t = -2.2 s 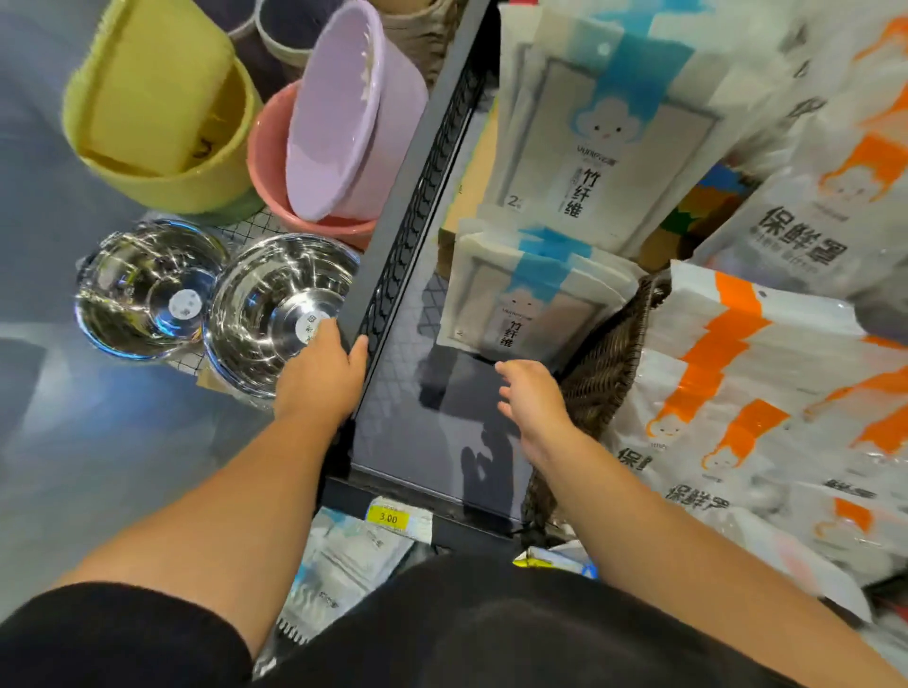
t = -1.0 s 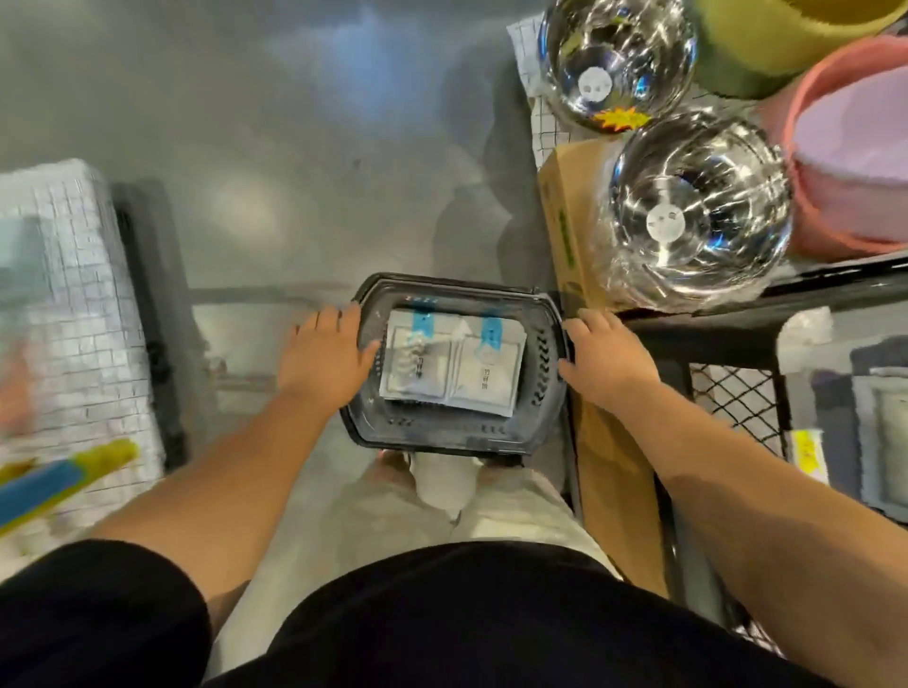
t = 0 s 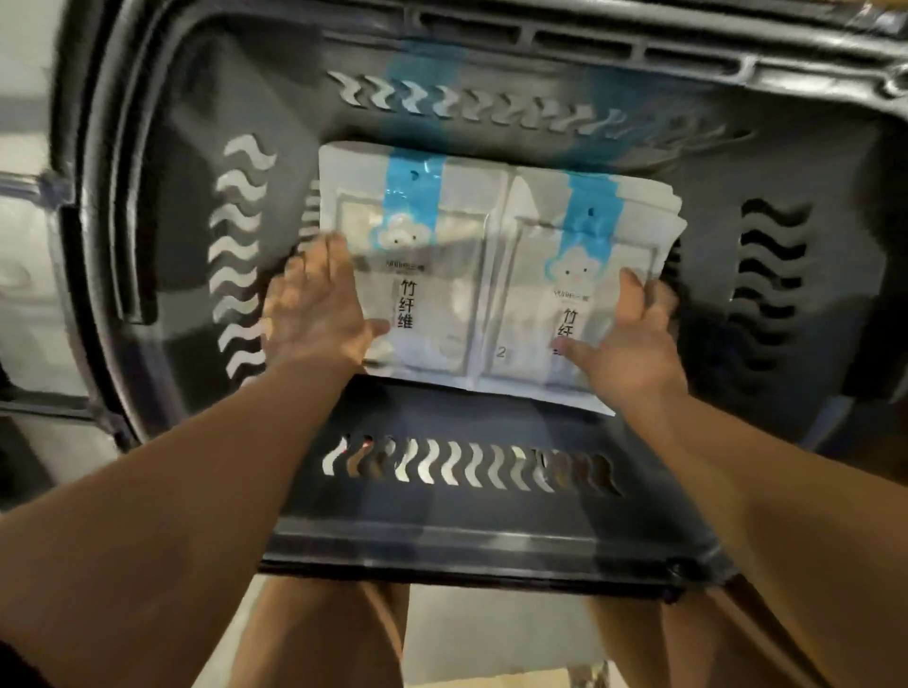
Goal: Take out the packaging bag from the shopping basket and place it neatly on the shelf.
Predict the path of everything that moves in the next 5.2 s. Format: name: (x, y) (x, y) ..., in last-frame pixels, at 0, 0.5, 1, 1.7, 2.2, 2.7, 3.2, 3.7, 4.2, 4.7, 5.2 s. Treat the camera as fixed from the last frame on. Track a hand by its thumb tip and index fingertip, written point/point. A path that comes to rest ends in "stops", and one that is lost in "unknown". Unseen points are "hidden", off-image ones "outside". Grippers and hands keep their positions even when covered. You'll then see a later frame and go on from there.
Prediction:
white bamboo-fiber cloth packet with blue stripe: (409, 267) (401, 274) (284, 458) hidden hidden hidden hidden hidden hidden hidden hidden
white bamboo-fiber cloth packet with blue stripe: (570, 295) (584, 293) outside hidden hidden hidden hidden hidden hidden hidden outside
left hand: (388, 317)/(331, 229) (351, 301)/(331, 290) (111, 500)/(136, 522) unknown
right hand: (557, 341)/(629, 269) (605, 327)/(625, 321) outside unknown

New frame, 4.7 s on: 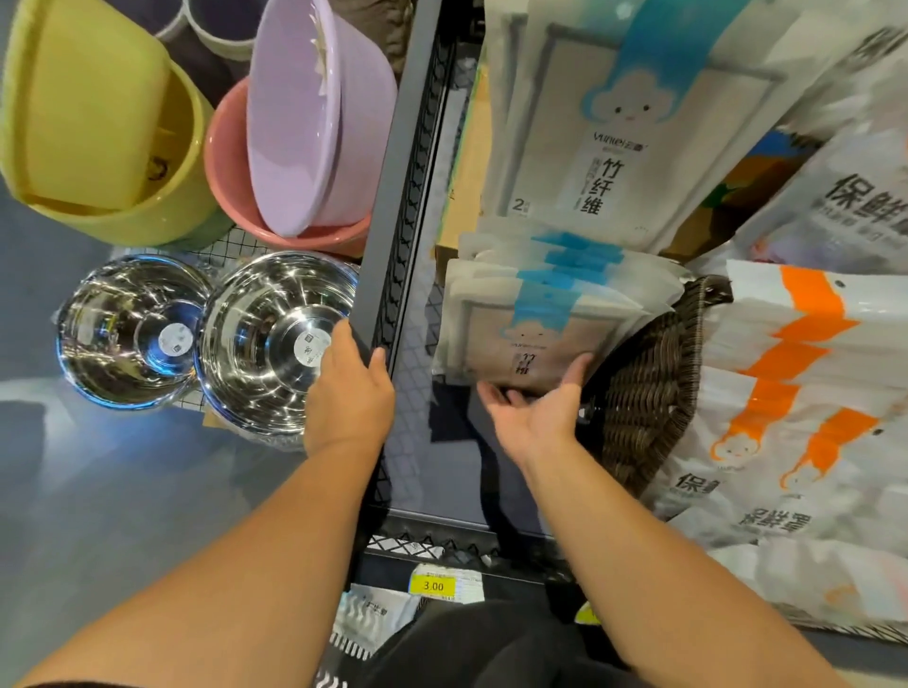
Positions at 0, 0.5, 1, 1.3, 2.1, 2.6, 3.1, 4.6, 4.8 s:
white bamboo-fiber cloth packet with blue stripe: (535, 338) (545, 337) (545, 303) stops
white bamboo-fiber cloth packet with blue stripe: (367, 612) (367, 612) (367, 612) (367, 612) (367, 612) (367, 612) (364, 604) outside outside
white bamboo-fiber cloth packet with blue stripe: (373, 619) (373, 619) (373, 619) (373, 619) (373, 619) (373, 619) (386, 547) outside outside
left hand: (379, 348)/(350, 323) (377, 349)/(348, 325) (365, 414)/(330, 391) (252, 616)/(212, 574) outside (346, 674)/(317, 677) (374, 620)/(340, 640) outside outside
right hand: (579, 348)/(539, 370) (586, 358)/(549, 384) (554, 404)/(544, 403) (430, 470)/(436, 456) outside/(287, 645) (399, 581)/(378, 547) (413, 550)/(414, 502) outside outside

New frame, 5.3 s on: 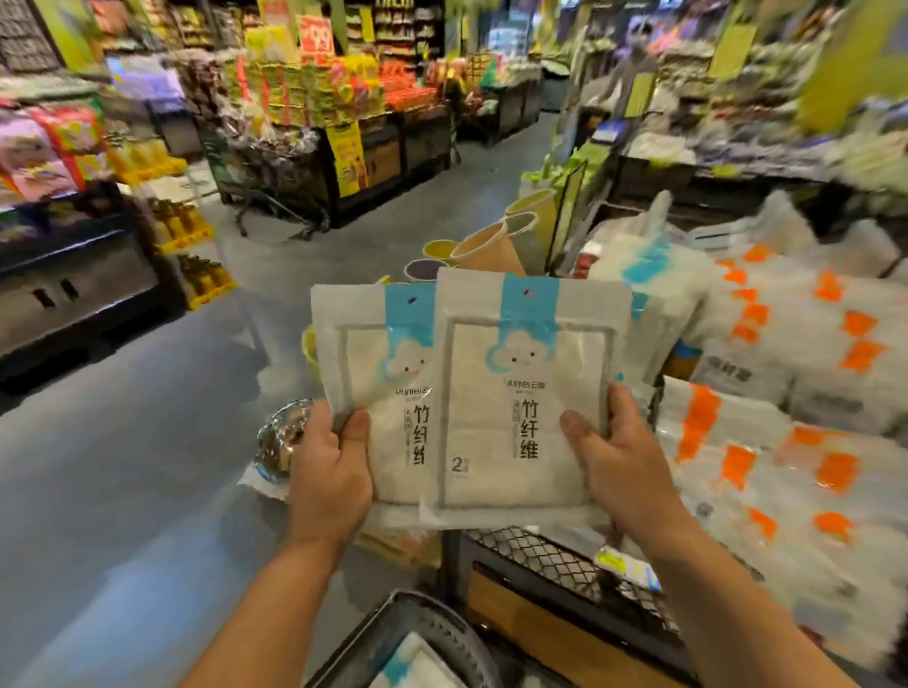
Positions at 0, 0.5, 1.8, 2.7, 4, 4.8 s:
white bamboo-fiber cloth packet with blue stripe: (380, 401) (572, 304) (549, 391) (549, 391) hidden hidden
white bamboo-fiber cloth packet with blue stripe: (522, 397) (631, 351) (573, 470) (584, 459) stops
left hand: (363, 408)/(369, 411) (583, 302)/(585, 301) (493, 422)/(480, 422) (494, 420)/(480, 418) outside outside
right hand: (567, 410)/(570, 385) (673, 361)/(681, 343) (595, 467)/(576, 508) (579, 479)/(562, 490) (388, 625)/(378, 598) outside/(426, 682)

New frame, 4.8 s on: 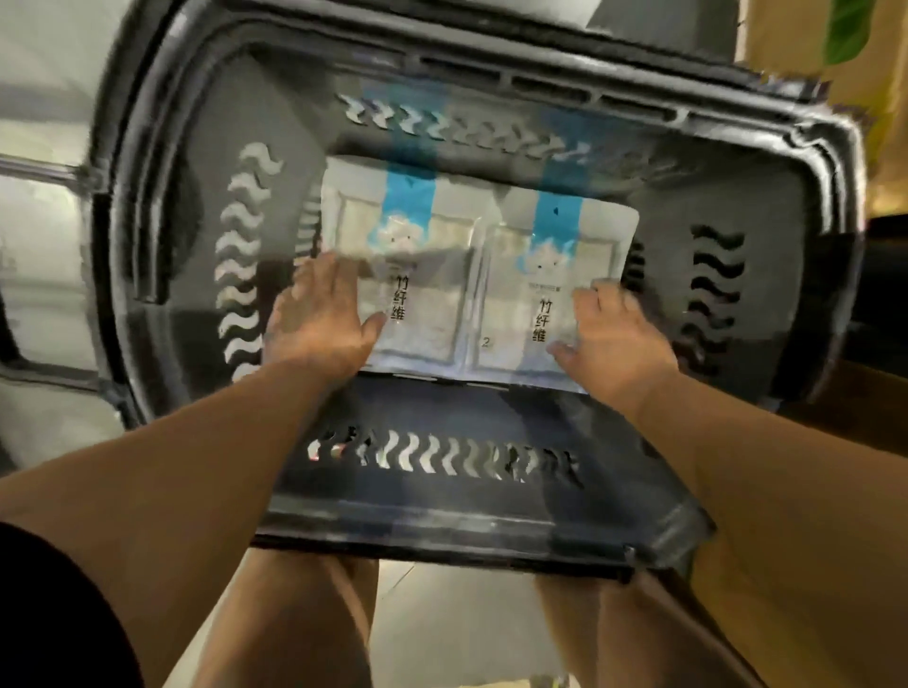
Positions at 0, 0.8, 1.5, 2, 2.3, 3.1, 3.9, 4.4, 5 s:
white bamboo-fiber cloth packet with blue stripe: (400, 267) (380, 283) hidden hidden hidden hidden hidden hidden hidden
white bamboo-fiber cloth packet with blue stripe: (548, 288) (578, 282) hidden hidden hidden hidden hidden hidden hidden
left hand: (379, 310)/(346, 261) (347, 303)/(326, 288) unknown
right hand: (551, 347)/(578, 298) (600, 310)/(611, 306) unknown

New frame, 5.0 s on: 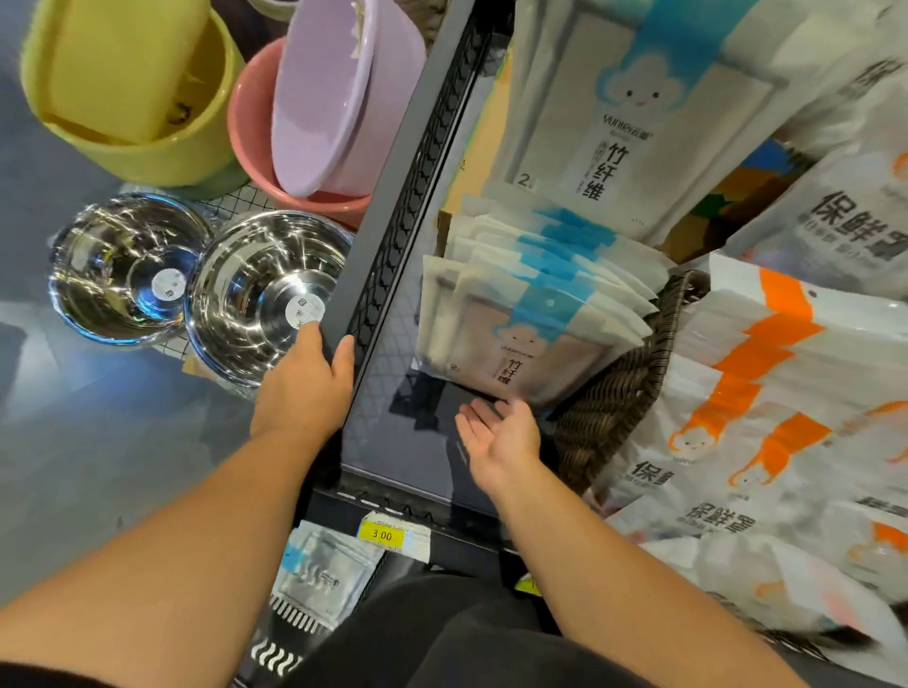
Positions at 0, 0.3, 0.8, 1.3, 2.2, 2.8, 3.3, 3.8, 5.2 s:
white bamboo-fiber cloth packet with blue stripe: (312, 579) (312, 579) (312, 579) (312, 579) (312, 579) (319, 579) (267, 639) outside (414, 409)
white bamboo-fiber cloth packet with blue stripe: (329, 570) (329, 570) (329, 570) (329, 570) (329, 570) (332, 533) (277, 591) outside (560, 439)
left hand: (345, 339)/(323, 354) (344, 343)/(320, 362) (179, 561)/(165, 541) outside (303, 611)/(278, 611) (322, 598)/(307, 616) (255, 677)/(250, 679) outside (386, 407)/(407, 420)
right hand: (504, 397)/(486, 404) (495, 416)/(489, 422) (337, 477)/(370, 411) (171, 687)/(154, 613) (364, 539)/(354, 513) (372, 506)/(376, 485) (330, 532)/(321, 524) outside (600, 455)/(616, 422)

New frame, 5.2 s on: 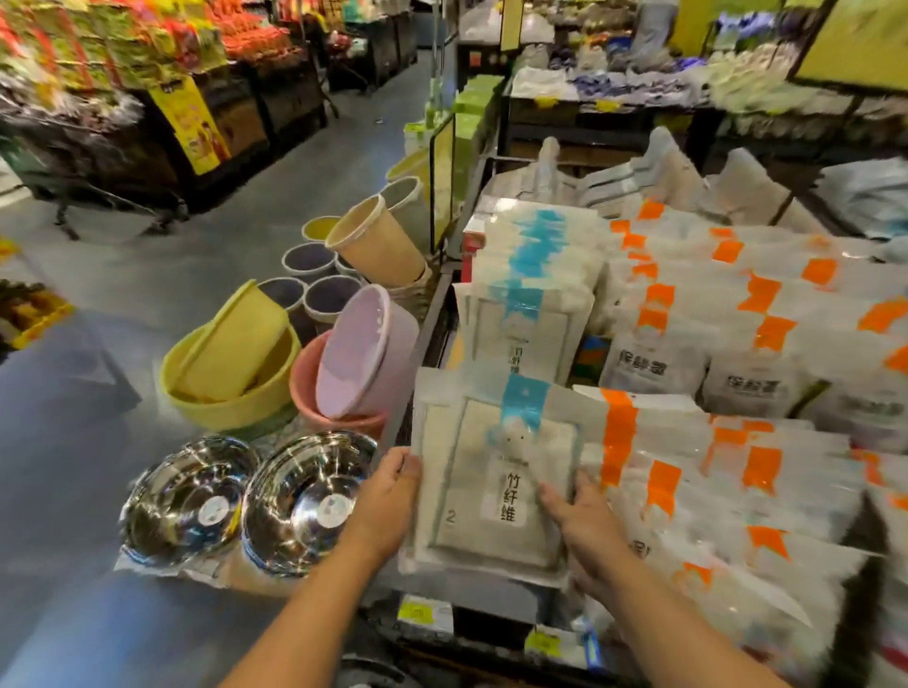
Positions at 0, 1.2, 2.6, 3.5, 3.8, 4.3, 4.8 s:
white bamboo-fiber cloth packet with blue stripe: (508, 475) (499, 502) (505, 480) (505, 480) (505, 480) hidden hidden
left hand: (417, 450)/(427, 469) (375, 487)/(364, 507) (374, 485)/(361, 508) outside outside outside outside
right hand: (538, 492)/(540, 469) (508, 521)/(554, 495) (468, 536)/(473, 519) outside outside outside outside

